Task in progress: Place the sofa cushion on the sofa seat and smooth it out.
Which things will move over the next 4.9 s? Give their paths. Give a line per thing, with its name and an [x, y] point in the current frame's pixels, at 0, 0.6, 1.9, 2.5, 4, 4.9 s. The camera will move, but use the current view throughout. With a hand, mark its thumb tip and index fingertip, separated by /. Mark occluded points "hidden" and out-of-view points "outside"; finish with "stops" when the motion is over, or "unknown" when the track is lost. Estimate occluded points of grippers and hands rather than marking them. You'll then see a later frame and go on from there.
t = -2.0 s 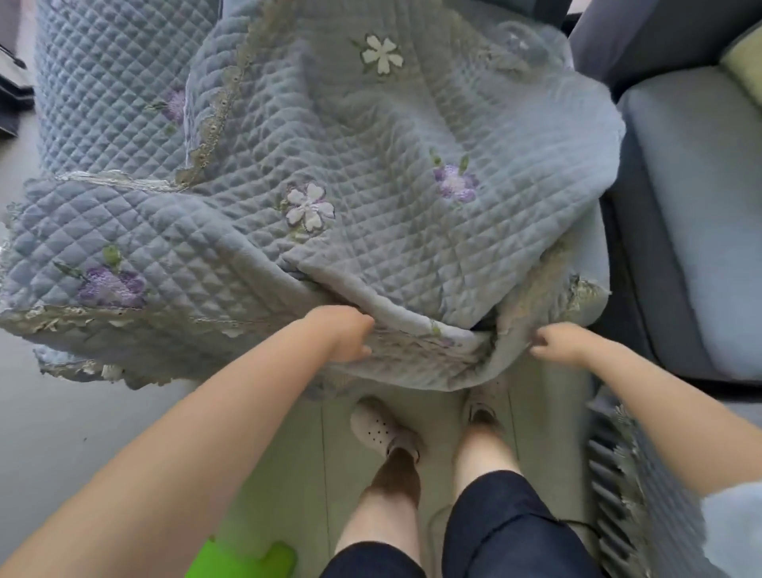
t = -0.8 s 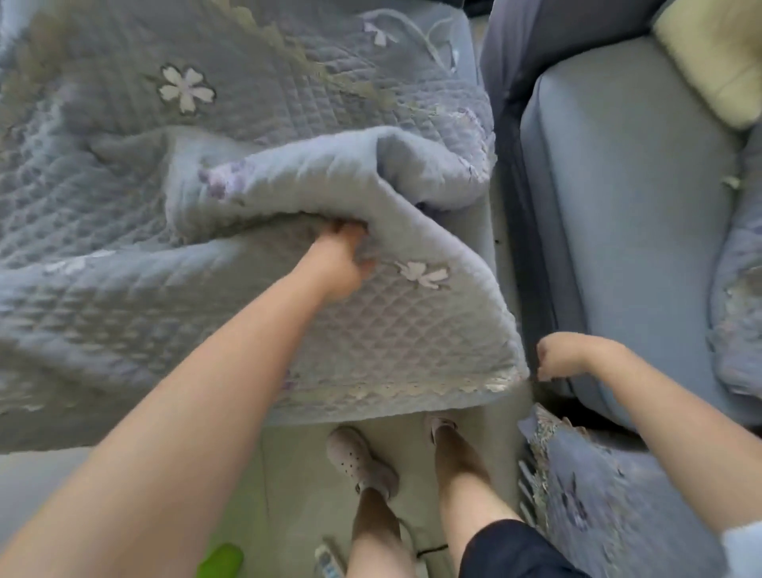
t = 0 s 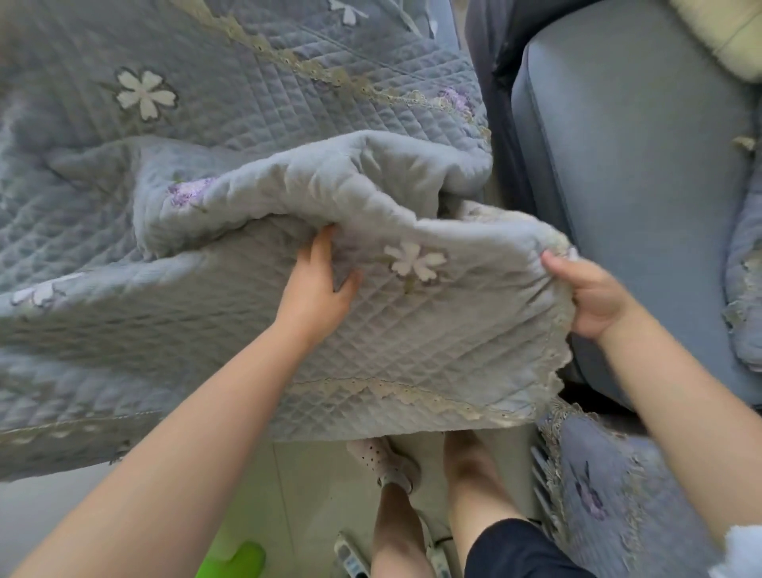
gray quilted floral cushion cover with lace trim: [274, 232] [288, 242] [28, 255] outside [47, 136] [102, 157]
left hand: [360, 265]/[332, 220] [371, 303]/[361, 259] outside outside [9, 186]/outside [23, 161]/[66, 189]
right hand: [535, 259]/[520, 251] [533, 273]/[547, 257] outside outside outside outside

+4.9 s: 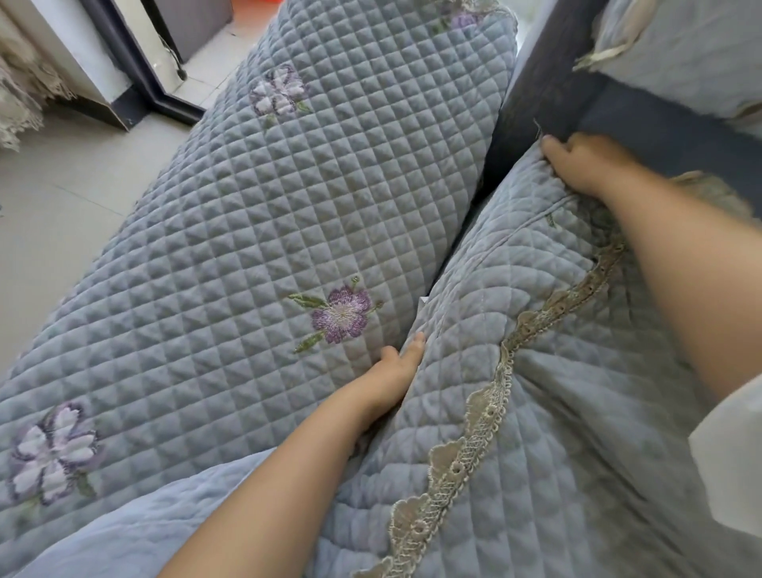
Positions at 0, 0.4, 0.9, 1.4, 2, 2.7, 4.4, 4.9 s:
gray quilted floral cushion cover with lace trim: [536, 417] [562, 450] outside hidden hidden hidden hidden hidden
right hand: [545, 133]/[567, 151] [575, 166]/[605, 148] outside unknown

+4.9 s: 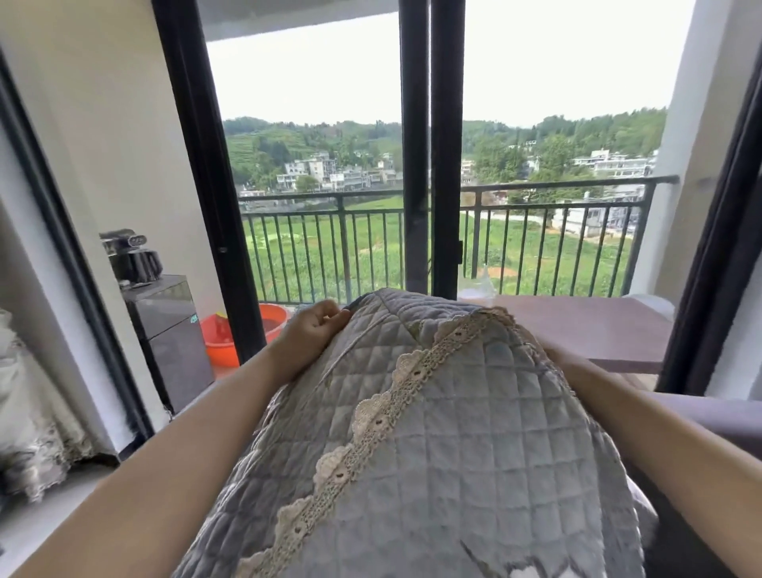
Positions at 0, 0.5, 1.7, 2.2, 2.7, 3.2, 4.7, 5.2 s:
gray quilted floral cushion cover with lace trim: [429, 459] [359, 450] [146, 530] [167, 528] outside outside outside [246, 577]
blue-gray sofa seat cushion: hidden hidden [285, 411] [299, 434] [310, 452] [293, 458] outside [249, 572]
left hand: [357, 307]/[342, 329] [283, 317]/[278, 339] [158, 381]/[121, 385] [91, 403]/[61, 405] outside [136, 490]/[122, 506] [196, 485]/[205, 508] [218, 501]/[183, 492]

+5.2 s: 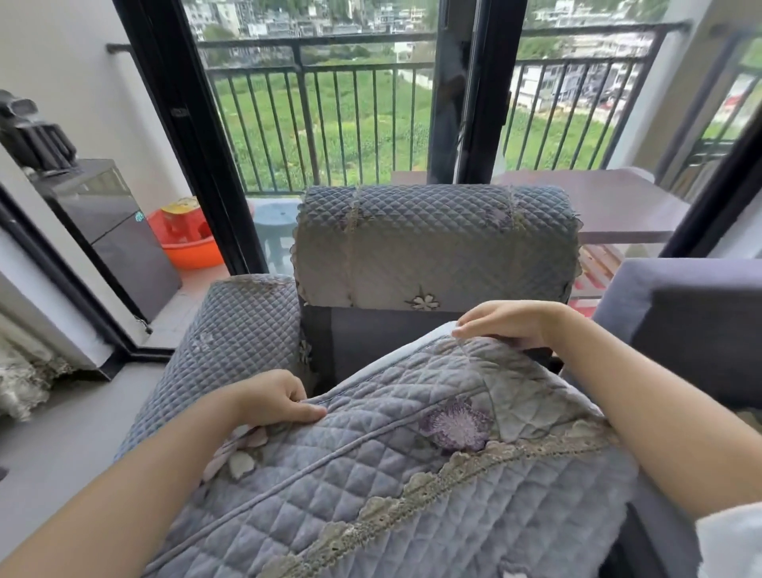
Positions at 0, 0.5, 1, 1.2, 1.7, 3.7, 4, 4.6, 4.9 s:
gray quilted floral cushion cover with lace trim: [405, 483] [431, 500] [440, 545] [450, 531] [487, 520] [452, 516] [454, 539] [459, 544] [458, 547]
blue-gray sofa seat cushion: [405, 477] [443, 359] [457, 370] [470, 362] [485, 514] [452, 516] [454, 539] [459, 544] [458, 547]
left hand: [330, 412]/[287, 409] [335, 424]/[313, 415] [358, 423]/[344, 424] [447, 371]/[422, 383] [470, 365]/[457, 389] [430, 362]/[409, 394] [432, 363]/[410, 401] [424, 385]/[397, 415] [416, 395]/[396, 424]
right hand: [443, 340]/[453, 350] [512, 377]/[524, 378] [532, 374]/[561, 384] [534, 371]/[561, 380] [515, 328]/[546, 341] unknown

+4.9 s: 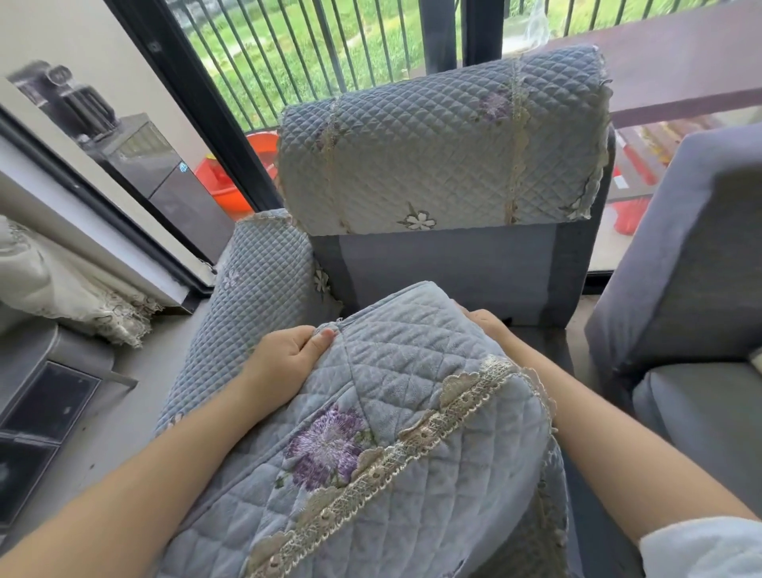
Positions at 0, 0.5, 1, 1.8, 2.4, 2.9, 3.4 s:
gray quilted floral cushion cover with lace trim: [369, 459] [287, 540] [215, 563] [198, 526] [211, 494] [247, 488] [273, 504]
blue-gray sofa seat cushion: [369, 459] [287, 540] [215, 563] [198, 526] [211, 494] [247, 488] [273, 504]
left hand: [326, 320]/[316, 349] [226, 378]/[190, 430] [106, 378]/[124, 389] [95, 359]/[101, 396] [128, 354]/[121, 374] [156, 365]/[153, 393] [128, 405]/[142, 410]
right hand: [444, 303]/[453, 339] [377, 358]/[365, 359] [303, 374]/[279, 383] [326, 408]/[337, 423] [343, 411]/[333, 394] [262, 287]/[260, 302] [366, 326]/[354, 336]

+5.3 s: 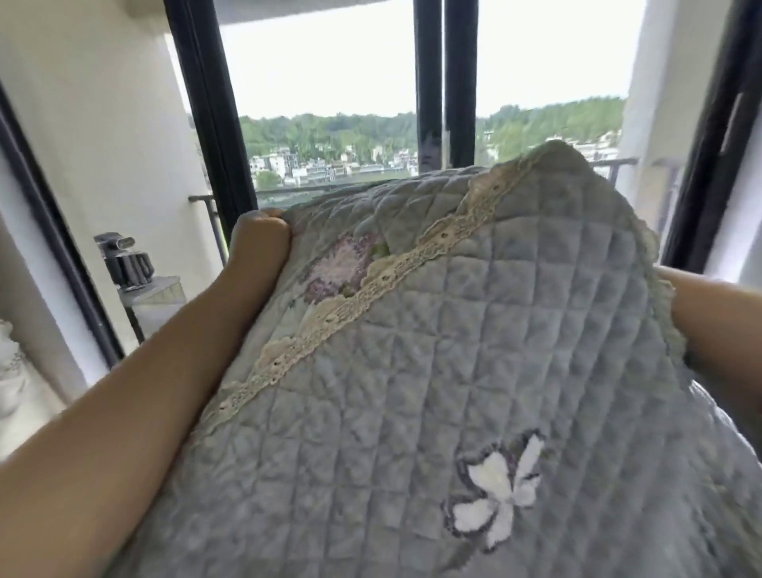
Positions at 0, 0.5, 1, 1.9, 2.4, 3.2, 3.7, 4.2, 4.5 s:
gray quilted floral cushion cover with lace trim: hidden [514, 367] [475, 371] [211, 339] [170, 356] [163, 356] [221, 367] [245, 377] [241, 375]
blue-gray sofa seat cushion: hidden [514, 367] [475, 371] [427, 328] [188, 365] [428, 363] [232, 378] [255, 387] [262, 385]

